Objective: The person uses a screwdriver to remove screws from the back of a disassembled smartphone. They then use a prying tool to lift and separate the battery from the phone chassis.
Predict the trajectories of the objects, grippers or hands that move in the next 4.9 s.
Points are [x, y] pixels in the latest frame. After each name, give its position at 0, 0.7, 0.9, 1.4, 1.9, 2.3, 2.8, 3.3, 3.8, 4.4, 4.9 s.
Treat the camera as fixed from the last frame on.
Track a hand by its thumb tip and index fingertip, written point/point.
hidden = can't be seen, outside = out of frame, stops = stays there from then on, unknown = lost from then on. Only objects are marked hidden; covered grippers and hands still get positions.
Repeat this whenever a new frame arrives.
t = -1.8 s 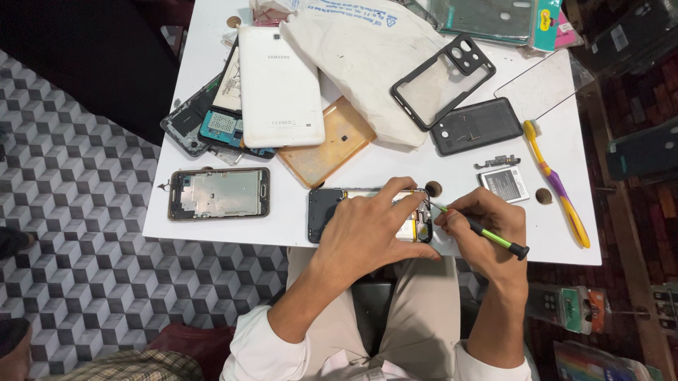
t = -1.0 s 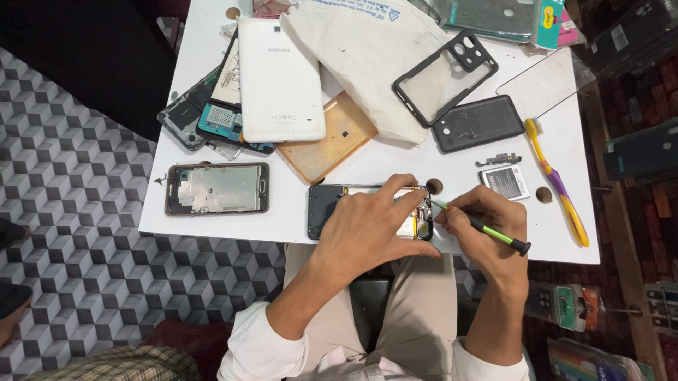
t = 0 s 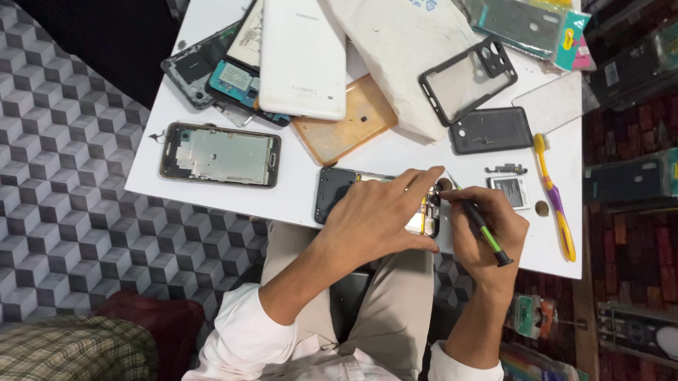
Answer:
green and black screwdriver: [478, 220] [465, 225] [470, 224] [473, 220] [487, 218] [485, 230] [481, 226] stops
left hand: [437, 252]/[433, 169] [434, 249]/[430, 171] [434, 249]/[430, 170] [439, 248]/[427, 184] [447, 255]/[434, 183] [447, 253]/[431, 186] [446, 251]/[432, 183] [448, 254]/[431, 181] [449, 256]/[429, 178] [449, 257]/[434, 181] [450, 222]/[434, 181]
right hand: [459, 203]/[462, 193] [452, 205]/[452, 192] [455, 204]/[456, 194] [461, 201]/[463, 189] [471, 206]/[478, 187] [473, 207]/[470, 187] [463, 205]/[460, 204] stops

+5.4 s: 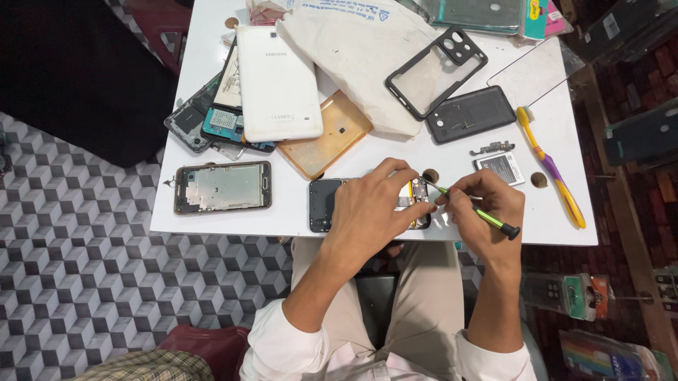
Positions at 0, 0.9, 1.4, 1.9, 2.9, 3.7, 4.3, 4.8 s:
green and black screwdriver: [474, 208] [491, 197] [464, 207] [462, 205] [448, 221] [495, 205] [501, 209] [484, 188]
left hand: [431, 207]/[412, 177] [431, 205]/[414, 178] [433, 223]/[414, 177] [434, 224]/[413, 177] [430, 240]/[410, 183] [438, 232]/[412, 180] [417, 187]/[414, 181] [414, 185]/[412, 177]
right hand: [457, 190]/[454, 193] [485, 183]/[478, 158] [445, 186]/[447, 173] [440, 193]/[443, 176] [426, 235]/[426, 203] [469, 196]/[473, 187] [540, 187]/[478, 176] [462, 189]/[464, 184]

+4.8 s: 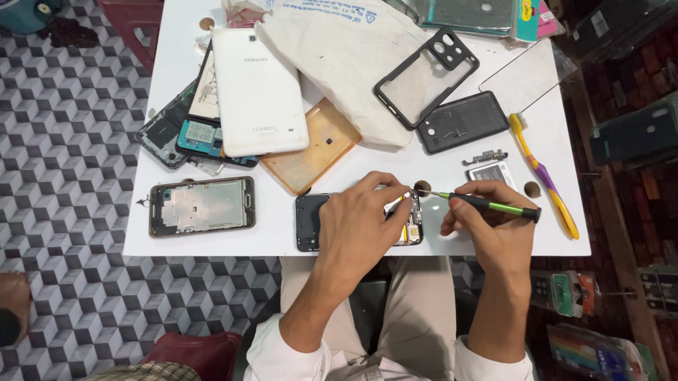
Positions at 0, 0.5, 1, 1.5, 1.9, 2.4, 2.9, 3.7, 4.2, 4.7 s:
green and black screwdriver: [480, 202] [488, 195] [482, 200] [481, 199] [484, 198] [483, 197] [509, 223] [363, 360] [368, 345] [378, 339]
small black phone speaker module: hidden hidden hidden hidden hidden hidden [288, 339] [241, 259] [249, 262] [249, 269]
left hand: [408, 202]/[405, 193] [355, 225]/[373, 190] [346, 293]/[329, 274] [362, 334]/[359, 325] [363, 332]/[363, 331] [358, 303]/[360, 297] [276, 307]/[297, 337] [191, 233]/[248, 266] [201, 234]/[261, 270] [155, 325]/[252, 258]
right hand: [457, 204]/[459, 198] [469, 188]/[466, 187] [462, 195]/[460, 193] [462, 193]/[460, 193] [465, 191]/[462, 190] [464, 190]/[462, 191] [496, 219]/[494, 201] [313, 363]/[335, 358] [313, 362]/[332, 338] outside/[355, 353]

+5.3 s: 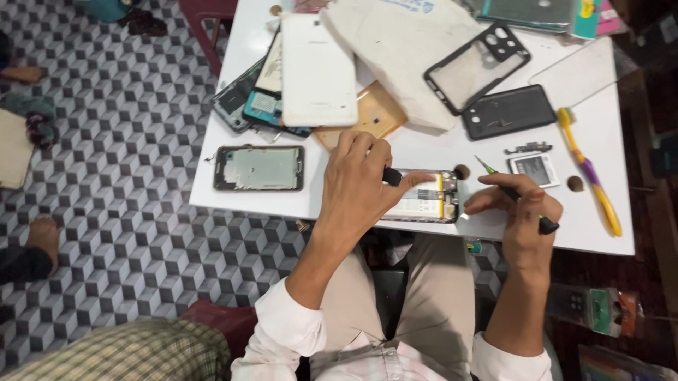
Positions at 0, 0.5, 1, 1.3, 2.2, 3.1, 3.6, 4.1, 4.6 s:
small black phone speaker module: [388, 175] [374, 156] stops
left hand: [425, 179]/[386, 169] [451, 202]/[443, 167] [452, 201]/[447, 173] stops
right hand: [545, 196]/[486, 183] [495, 180]/[493, 171] [489, 183]/[485, 175] [486, 183]/[481, 179] stops

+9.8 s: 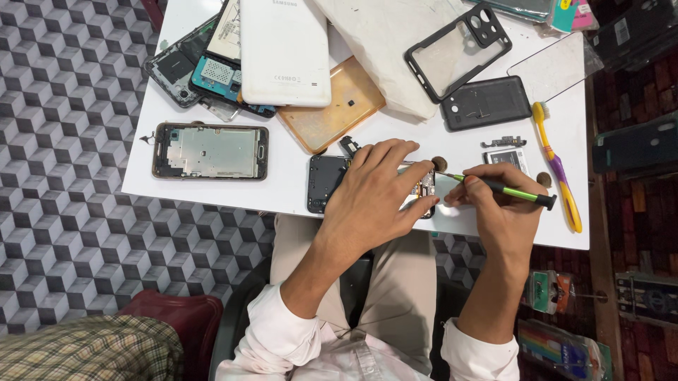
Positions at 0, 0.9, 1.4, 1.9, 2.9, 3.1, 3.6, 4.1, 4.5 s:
green and black screwdriver: [496, 187] [496, 187] [492, 188] [491, 189] [512, 184] [477, 195] [457, 201] [448, 206] [521, 190]
right hand: [471, 177]/[465, 174] [470, 177]/[464, 173] [466, 179]/[463, 175] [465, 179]/[463, 173] [495, 173]/[488, 156] [459, 183]/[460, 171] [445, 194]/[442, 172] [456, 210]/[441, 186] [488, 204]/[521, 151]

